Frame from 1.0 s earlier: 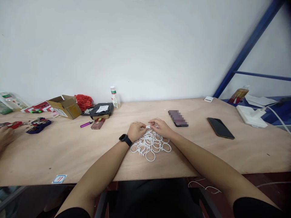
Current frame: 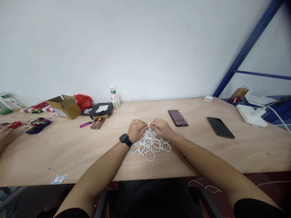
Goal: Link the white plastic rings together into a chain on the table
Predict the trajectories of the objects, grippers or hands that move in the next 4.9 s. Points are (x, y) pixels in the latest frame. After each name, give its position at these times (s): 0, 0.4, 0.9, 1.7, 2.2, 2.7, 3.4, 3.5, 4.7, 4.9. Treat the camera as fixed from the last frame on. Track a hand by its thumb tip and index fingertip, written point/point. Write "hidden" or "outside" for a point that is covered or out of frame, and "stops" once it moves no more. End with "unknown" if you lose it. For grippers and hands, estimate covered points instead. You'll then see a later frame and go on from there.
white plastic ring: (149, 126) (147, 123) (151, 118) (144, 111) stops
white plastic ring: hidden hidden (149, 129) (146, 127) (148, 124) (148, 126) (148, 121) (151, 119) (147, 117) (147, 117)
left hand: (149, 127)/(148, 128) (147, 124)/(146, 124) (146, 124)/(145, 123) (145, 130)/(147, 130) (147, 126)/(149, 123) (148, 125)/(150, 128) (146, 123)/(147, 119) (146, 124)/(147, 122) (145, 123)/(146, 120) (145, 123)/(145, 122)
right hand: (150, 126)/(149, 127) (149, 126)/(148, 122) (153, 122)/(152, 121) (154, 123)/(151, 121) (150, 126)/(148, 125) (150, 125)/(148, 127) (151, 122)/(149, 123) (152, 121)/(150, 122) (148, 127)/(146, 126) (150, 125)/(146, 126)

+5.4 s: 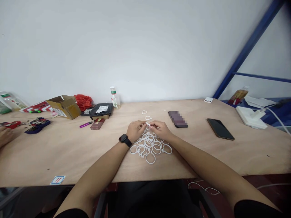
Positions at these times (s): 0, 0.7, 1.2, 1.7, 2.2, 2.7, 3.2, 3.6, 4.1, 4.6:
white plastic ring: (147, 125) (149, 127) (148, 128) (148, 128) (149, 123) (155, 119) (156, 119) (156, 119) (156, 119) hidden
white plastic ring: hidden hidden hidden hidden hidden (143, 131) (146, 127) (148, 126) (149, 126) (150, 121)
left hand: (147, 125)/(147, 124) (149, 126)/(149, 129) (150, 127)/(148, 130) (149, 125)/(148, 129) (146, 125)/(147, 125) (141, 129)/(143, 128) (145, 125)/(145, 125) (147, 125)/(148, 125) (148, 125)/(149, 127) (147, 126)/(148, 121)
right hand: (150, 126)/(148, 126) (151, 124)/(152, 128) (149, 126)/(150, 129) (150, 126)/(148, 128) (151, 124)/(149, 125) (155, 119)/(152, 117) (149, 126)/(147, 126) (149, 125)/(147, 126) (150, 125)/(148, 127) (152, 121)/(150, 122)

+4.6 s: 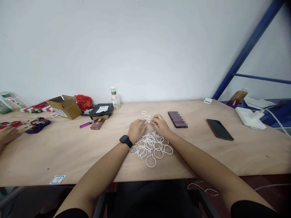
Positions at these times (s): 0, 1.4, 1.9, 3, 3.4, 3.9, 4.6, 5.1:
white plastic ring: hidden (148, 125) (146, 124) (149, 125) (148, 122) (141, 120) stops
left hand: (146, 126)/(147, 121) (148, 127)/(148, 129) (145, 126)/(145, 128) (148, 125)/(149, 127) (146, 125)/(146, 121) (148, 129)/(148, 130) (150, 132)/(148, 132) (146, 129)/(147, 130)
right hand: (151, 121)/(149, 122) (150, 124)/(148, 123) (150, 124)/(146, 122) (149, 123)/(148, 123) (150, 124)/(149, 123) (154, 129)/(151, 130) (153, 125)/(154, 127) (151, 130)/(149, 127)

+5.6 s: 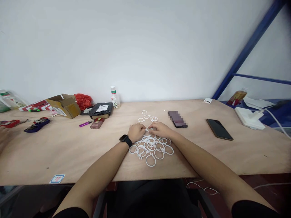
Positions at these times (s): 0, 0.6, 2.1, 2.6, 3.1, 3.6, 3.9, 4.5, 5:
white plastic ring: (148, 130) (150, 125) (152, 119) (152, 119) (152, 119) (152, 119) hidden hidden hidden
white plastic ring: hidden hidden hidden (150, 136) (148, 128) (149, 127) (149, 126) (148, 122) (148, 122)
left hand: (143, 129)/(146, 130) (147, 125)/(149, 124) (145, 125)/(145, 123) (146, 125)/(147, 127) (151, 131)/(150, 127) (151, 129)/(151, 129) (151, 128)/(153, 125) (151, 136)/(150, 135) (151, 131)/(151, 128)
right hand: (150, 131)/(148, 129) (151, 126)/(151, 125) (152, 127)/(148, 125) (150, 135)/(147, 136) (150, 127)/(149, 128) (150, 125)/(150, 127) (150, 123)/(150, 126) (155, 132)/(152, 131) (152, 129)/(152, 129)

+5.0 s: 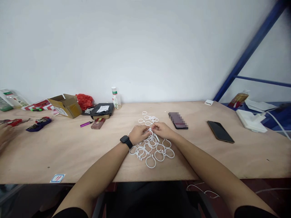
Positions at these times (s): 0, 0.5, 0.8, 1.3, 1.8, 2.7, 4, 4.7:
white plastic ring: (151, 132) (152, 127) (151, 126) (150, 128) (150, 127) (147, 129) (155, 127) hidden
left hand: (152, 132)/(151, 129) (152, 133)/(152, 122) (152, 131)/(150, 122) (150, 127)/(150, 126) (149, 126)/(150, 126) (146, 127)/(148, 127) (149, 130)/(149, 129) (150, 129)/(150, 131)
right hand: (153, 130)/(152, 130) (153, 126)/(153, 126) (151, 126)/(150, 126) (151, 125)/(149, 126) (150, 125)/(150, 125) (150, 128)/(148, 126) (156, 131)/(158, 132) (151, 126)/(149, 126)

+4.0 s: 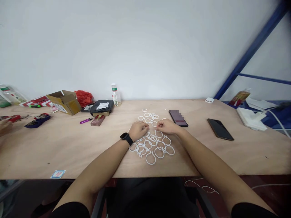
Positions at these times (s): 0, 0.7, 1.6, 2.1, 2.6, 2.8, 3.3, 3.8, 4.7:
white plastic ring: hidden (151, 127) (165, 121) stops
white plastic ring: hidden hidden (149, 125) (147, 128) (147, 128) (147, 129) (148, 130) (155, 118) hidden
left hand: (149, 127)/(149, 127) (150, 127)/(150, 129) (148, 126)/(149, 126) (146, 126)/(147, 127) (149, 125)/(149, 127) (149, 125)/(149, 128) (150, 127)/(150, 128) (138, 129)/(139, 129) (147, 125)/(146, 124)
right hand: (156, 129)/(158, 130) (151, 124)/(149, 124) (151, 124)/(149, 123) (151, 125)/(148, 124) (149, 126)/(148, 125) (150, 127)/(149, 125) (150, 128)/(150, 127) (156, 120)/(155, 114) (148, 126)/(146, 124)

